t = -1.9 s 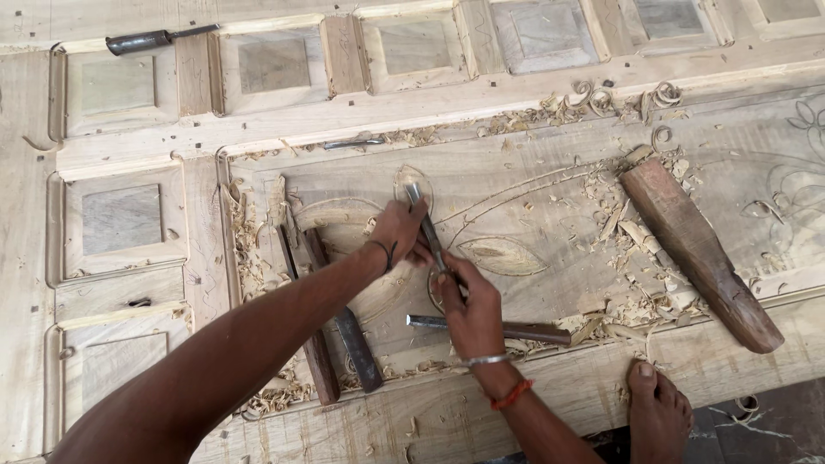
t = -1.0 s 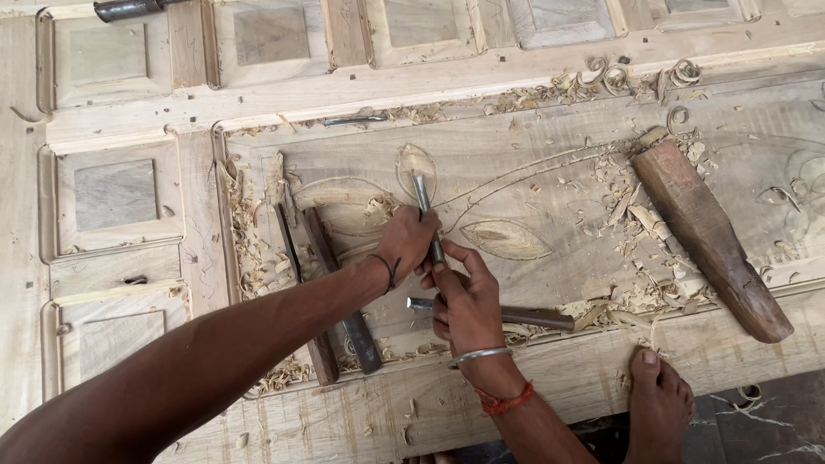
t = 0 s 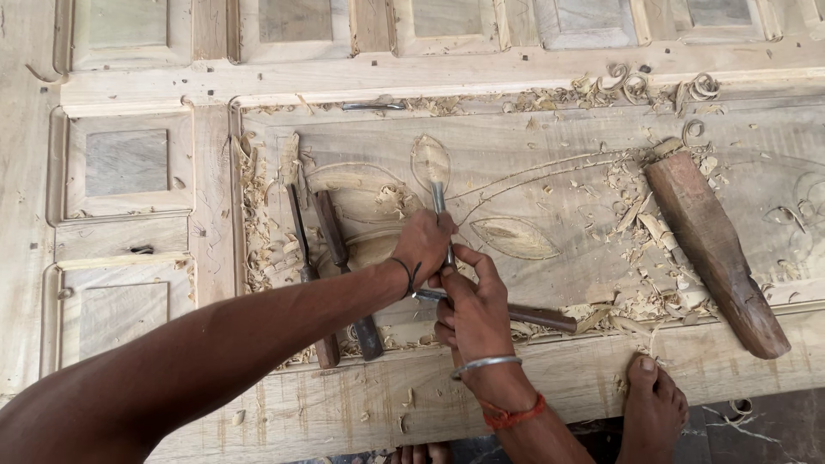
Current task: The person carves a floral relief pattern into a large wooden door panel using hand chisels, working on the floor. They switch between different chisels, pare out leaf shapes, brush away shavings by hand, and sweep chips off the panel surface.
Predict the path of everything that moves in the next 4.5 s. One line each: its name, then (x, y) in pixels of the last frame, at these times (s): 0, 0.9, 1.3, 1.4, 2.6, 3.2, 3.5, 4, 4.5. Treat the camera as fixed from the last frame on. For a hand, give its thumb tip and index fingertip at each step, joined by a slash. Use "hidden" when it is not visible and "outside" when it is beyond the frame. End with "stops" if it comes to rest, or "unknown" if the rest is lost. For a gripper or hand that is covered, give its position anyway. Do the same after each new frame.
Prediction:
steel gouge with wooden handle: (449, 254) (448, 242) (447, 240) (450, 253) (449, 246) (449, 242) (448, 241) (446, 229) (447, 224)
left hand: (444, 214)/(449, 234) (446, 210)/(448, 229) (446, 201)/(447, 225) (448, 198)/(445, 221) (448, 194)/(446, 216) (446, 200)/(448, 218) (448, 192)/(447, 214) (442, 191)/(446, 214) (445, 184)/(447, 209)
right hand: (445, 270)/(446, 250) (445, 263)/(445, 240) (443, 256)/(444, 234) (446, 258)/(445, 238) (446, 256)/(445, 234) stops

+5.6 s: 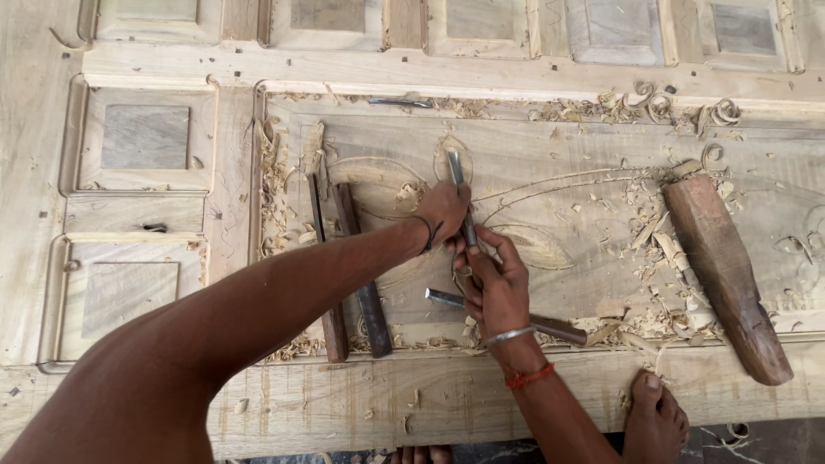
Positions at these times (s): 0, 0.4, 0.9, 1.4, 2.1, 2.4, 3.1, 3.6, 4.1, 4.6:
steel gouge with wooden handle: (468, 229) (473, 254) (480, 237) (481, 240) (477, 235) (476, 235) (477, 245) (486, 244) (497, 250) (498, 254)
left hand: (466, 185)/(467, 213) (472, 201)/(471, 236) (473, 201)/(477, 234) (473, 198)/(479, 228) (472, 193)/(475, 219) (470, 193)/(474, 219) (473, 196)/(475, 228) (478, 204)/(485, 239) (481, 203)/(493, 241) (482, 205)/(493, 240)
right hand: (473, 243)/(470, 221) (476, 272)/(472, 252) (486, 260)/(481, 236) (489, 260)/(484, 238) (482, 256)/(477, 234) (482, 257)/(478, 231) (483, 265)/(479, 240) (489, 267)/(483, 242) (504, 272)/(498, 244) (505, 273)/(498, 248)

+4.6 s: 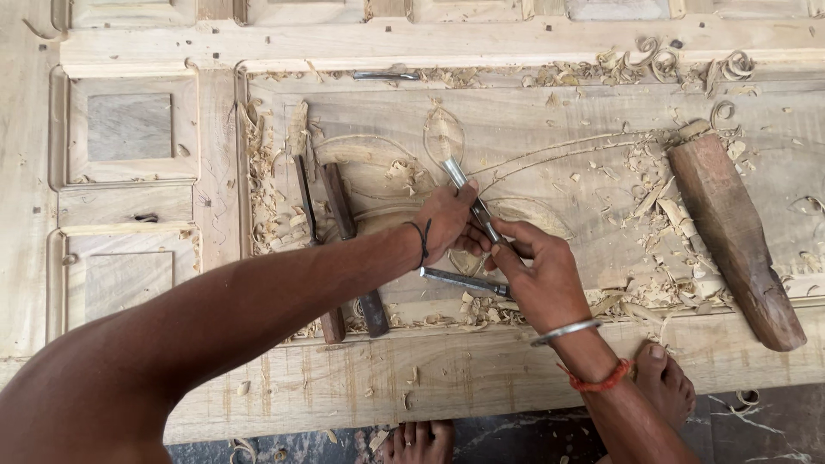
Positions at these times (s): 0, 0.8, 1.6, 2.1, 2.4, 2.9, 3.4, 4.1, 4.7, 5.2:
steel gouge with wooden handle: (490, 228) (481, 228) (485, 224) (485, 225) (480, 220) (474, 211) (468, 206) (461, 206) (462, 223) (460, 220)
left hand: (473, 178)/(485, 214) (469, 178)/(477, 214) (469, 174)/(477, 205) (471, 176)/(479, 207) (468, 169)/(475, 201) (465, 168)/(473, 202) (462, 164)/(467, 194) (460, 154)/(462, 187) (466, 185)/(458, 220) (461, 184)/(463, 211)
right hand: (495, 247)/(488, 222) (483, 247)/(480, 218) (486, 245)/(482, 216) (489, 243)/(484, 216) (484, 235)/(480, 207) (478, 236)/(473, 208) (474, 238)/(469, 209) (468, 234)/(465, 205) (464, 247)/(467, 220) (460, 239)/(458, 217)

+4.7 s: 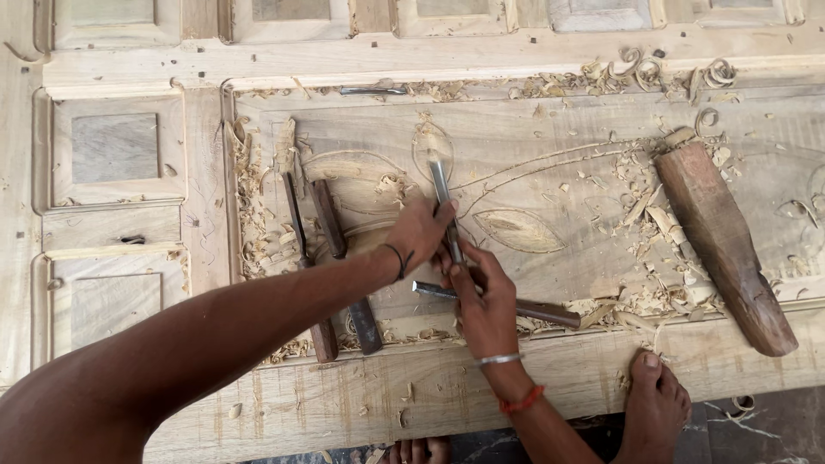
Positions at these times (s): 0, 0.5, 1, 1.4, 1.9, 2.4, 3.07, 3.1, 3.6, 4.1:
steel gouge with wooden handle: (452, 237) (450, 235) (451, 235) (455, 235) (457, 215) (463, 217) (466, 225) (466, 223) (467, 221) (466, 213)
left hand: (456, 199)/(449, 233) (450, 198)/(453, 224) (452, 196)/(452, 223) (455, 191)/(455, 219) (456, 179)/(459, 206) (457, 172)/(458, 202) (462, 185)/(465, 215) (462, 186)/(465, 215) (462, 180)/(465, 211) (460, 178)/(466, 199)
right hand: (455, 262)/(456, 234) (449, 255)/(447, 233) (450, 253)/(449, 234) (455, 247)/(452, 226) (461, 235)/(458, 213) (467, 233)/(462, 214) (472, 237)/(465, 218) (472, 236)/(465, 217) (472, 235)/(465, 215) (473, 228)/(464, 209)

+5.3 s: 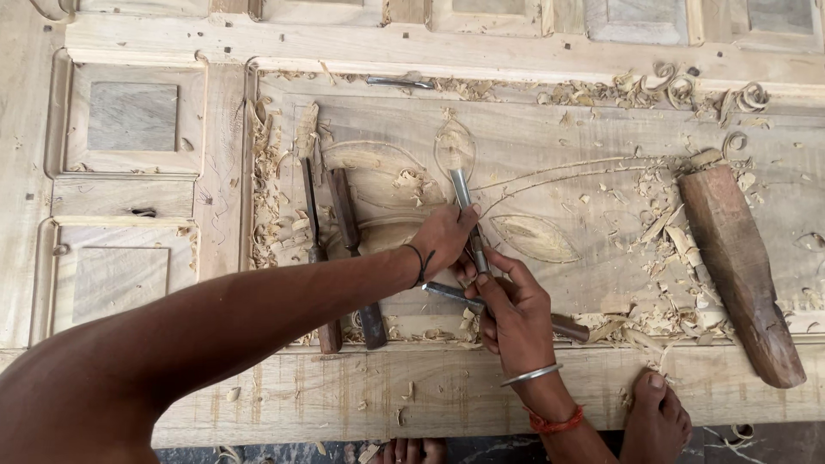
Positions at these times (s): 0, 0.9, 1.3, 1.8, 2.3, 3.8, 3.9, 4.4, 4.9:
steel gouge with wooden handle: (478, 251) (491, 236) (490, 241) (485, 232) (478, 224) (564, 228) (577, 230) (581, 235) (575, 220)
left hand: (478, 203)/(474, 238) (482, 192)/(490, 228) (482, 191)/(486, 223) (478, 188)/(480, 220) (473, 179)/(477, 210) (471, 214)/(496, 198) (493, 248)/(504, 225) (450, 215)/(447, 213) (439, 188)/(446, 146)
right hand: (481, 268)/(480, 242) (502, 258)/(496, 232) (493, 261)/(489, 230) (489, 254)/(486, 228) (483, 254)/(480, 231) (558, 247)/(566, 224) (570, 251)/(579, 227) (577, 253)/(584, 228) (575, 243)/(579, 217)

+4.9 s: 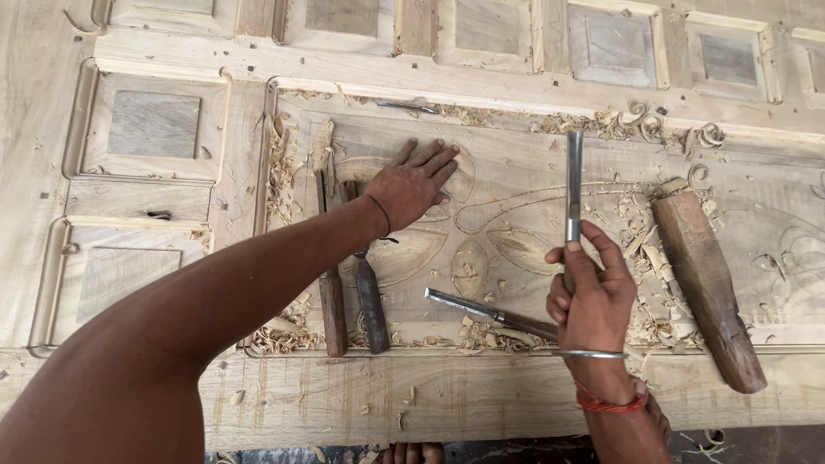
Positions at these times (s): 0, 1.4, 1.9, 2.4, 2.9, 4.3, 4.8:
steel gouge with wooden handle: (572, 227) (626, 234) (637, 247) (619, 244) (617, 254) (645, 270) (580, 328)
left hand: (445, 200)/(451, 164) (434, 309)/(417, 313) (425, 336)/(412, 342) (409, 303)/(391, 312) (484, 266)/(476, 255) (439, 322)/(430, 312) (446, 319)/(434, 312)
right hand: (573, 246)/(575, 225) (634, 253)/(625, 267) (645, 262)/(641, 280) (624, 262)/(620, 277) (618, 269)/(616, 287) (655, 299)/(665, 301) (688, 286)/(686, 262)

